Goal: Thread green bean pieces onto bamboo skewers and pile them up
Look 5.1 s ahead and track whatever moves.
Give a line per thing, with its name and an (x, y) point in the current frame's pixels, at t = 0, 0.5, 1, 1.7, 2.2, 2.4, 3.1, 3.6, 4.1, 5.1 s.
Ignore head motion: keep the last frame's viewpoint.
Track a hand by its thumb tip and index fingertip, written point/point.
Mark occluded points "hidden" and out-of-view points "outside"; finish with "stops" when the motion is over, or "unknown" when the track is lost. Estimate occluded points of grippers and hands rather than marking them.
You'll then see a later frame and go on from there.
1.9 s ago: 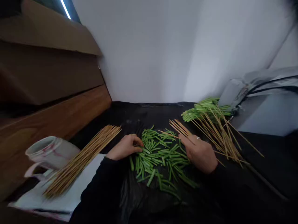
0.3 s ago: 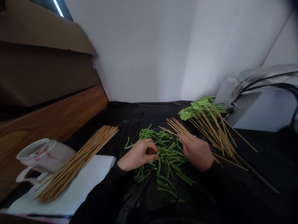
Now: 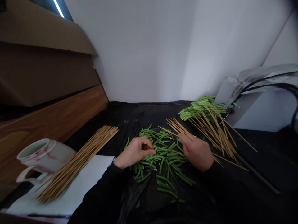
bamboo skewer: (176, 136) (175, 136) (169, 142) (168, 142) (168, 142) (168, 143) (168, 145) stops
green bean piece: hidden (158, 154) (147, 133) (147, 133) (148, 133) (149, 134) (151, 135) (151, 134) (152, 134) (155, 136)
left hand: (157, 151)/(152, 152) (158, 155)/(159, 154) (148, 135)/(150, 133) (147, 134)/(150, 132) (148, 135)/(152, 136) (149, 136)/(152, 136) (152, 138)/(153, 138) (151, 136)/(152, 136) (152, 136)/(153, 138) (156, 139)/(157, 140)
right hand: (183, 140)/(178, 136) (181, 140)/(177, 136) (177, 147)/(170, 141) (177, 147)/(169, 140) (179, 147)/(170, 141) (179, 148)/(170, 143) (176, 149)/(171, 150) (175, 148)/(170, 148) (175, 149)/(170, 149) (175, 149)/(172, 155)

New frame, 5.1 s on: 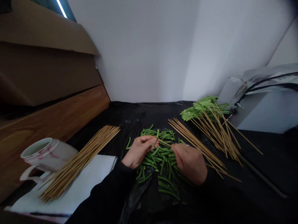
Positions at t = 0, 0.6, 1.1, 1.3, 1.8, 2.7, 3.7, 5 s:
bamboo skewer: (170, 146) (168, 146) (168, 147) (167, 147) (173, 141) (172, 143) (173, 140) (172, 139)
green bean piece: (157, 136) (162, 140) (165, 142) (165, 142) (169, 139) (168, 141) (170, 140) (169, 138)
green bean piece: hidden hidden hidden hidden hidden (131, 145) (153, 132) (153, 132)
left hand: (157, 139)/(159, 141) (162, 143)/(162, 146) (164, 145)/(165, 147) (165, 146)/(165, 147) (141, 129)/(142, 130) (128, 155)/(132, 156) (154, 134)/(156, 131) (153, 134)/(153, 131)
right hand: (177, 150)/(174, 155) (173, 149)/(173, 156) (171, 151)/(171, 157) (171, 151)/(171, 157) (178, 145)/(175, 148) (176, 148)/(174, 148) (181, 148)/(173, 142) (179, 146)/(172, 138)

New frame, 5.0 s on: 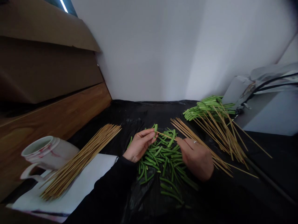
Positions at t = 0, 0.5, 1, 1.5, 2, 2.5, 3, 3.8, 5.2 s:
bamboo skewer: (175, 139) (175, 140) (175, 140) (175, 141) (175, 142) (174, 144) (174, 145) (172, 146) (172, 144)
green bean piece: (172, 138) (172, 139) (172, 139) (172, 140) (172, 142) (172, 142) (172, 143) stops
green bean piece: (155, 131) (155, 132) (155, 132) (155, 132) (157, 134) (158, 135) (159, 136) (162, 138) (168, 143)
left hand: (156, 134)/(155, 130) (155, 133)/(156, 130) (155, 133)/(155, 130) (155, 134)/(156, 131) (157, 136)/(157, 133) (158, 137)/(158, 134) (159, 138)/(159, 135) (163, 141)/(162, 139) (167, 143)/(166, 139)
right hand: (183, 146)/(175, 139) (183, 146)/(175, 139) (183, 147)/(175, 139) (183, 147)/(176, 141) (182, 148)/(175, 146) (181, 148)/(176, 149) (180, 149)/(176, 152) (176, 149)/(174, 154) (177, 148)/(174, 150)

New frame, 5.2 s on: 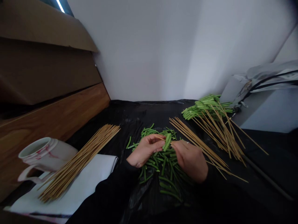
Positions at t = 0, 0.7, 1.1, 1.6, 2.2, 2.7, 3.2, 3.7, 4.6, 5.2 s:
bamboo skewer: (170, 143) (177, 137) (176, 138) (175, 139) (173, 142) (173, 142) (173, 142) (173, 142) (172, 145) (172, 146)
green bean piece: (168, 142) (175, 137) (174, 137) (173, 139) (171, 141) (171, 141) (171, 142) (171, 142) (170, 144) (170, 145)
green bean piece: (166, 142) (173, 136) (172, 136) (171, 137) (169, 140) (169, 140) (169, 140) (169, 140) (168, 142) (168, 143)
green bean piece: hidden hidden hidden (152, 135) (154, 130) (155, 129) (155, 130) (155, 130) (158, 134) (159, 135)
left hand: (166, 142)/(165, 138) (160, 151)/(157, 151) (153, 150)/(152, 147) (154, 138)/(153, 137) (153, 134)/(154, 132) (154, 135)/(155, 132) (153, 133)/(154, 131) (154, 134)/(154, 132) (157, 136)/(158, 135) (159, 138)/(160, 137)
right hand: (176, 147)/(173, 149) (181, 141)/(178, 142) (180, 142)/(177, 143) (179, 143)/(176, 143) (178, 146)/(173, 143) (178, 146)/(173, 143) (178, 146)/(172, 143) (178, 147)/(172, 144) (178, 148)/(173, 149) (177, 149)/(172, 150)

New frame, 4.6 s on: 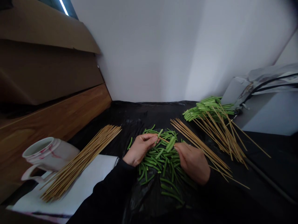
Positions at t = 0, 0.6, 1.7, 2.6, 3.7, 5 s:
green bean piece: (159, 135) (161, 137) (168, 139) (167, 140) (166, 142) (166, 143)
left hand: (159, 138)/(159, 136) (161, 139)/(161, 139) (147, 139)/(147, 139) (150, 150)/(150, 151) (154, 138)/(154, 133) (155, 139)/(155, 135)

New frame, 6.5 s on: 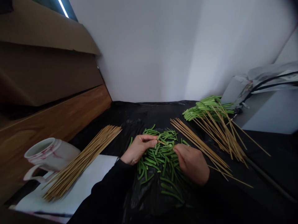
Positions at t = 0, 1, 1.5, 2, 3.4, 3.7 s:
green bean piece: (158, 138) (158, 144) (158, 145) (158, 145) (163, 143) (163, 144)
left hand: (159, 142)/(158, 139) (160, 145)/(160, 141) (160, 145)/(161, 142) (160, 144)/(161, 139) (163, 145)/(163, 143) (163, 145)/(163, 143)

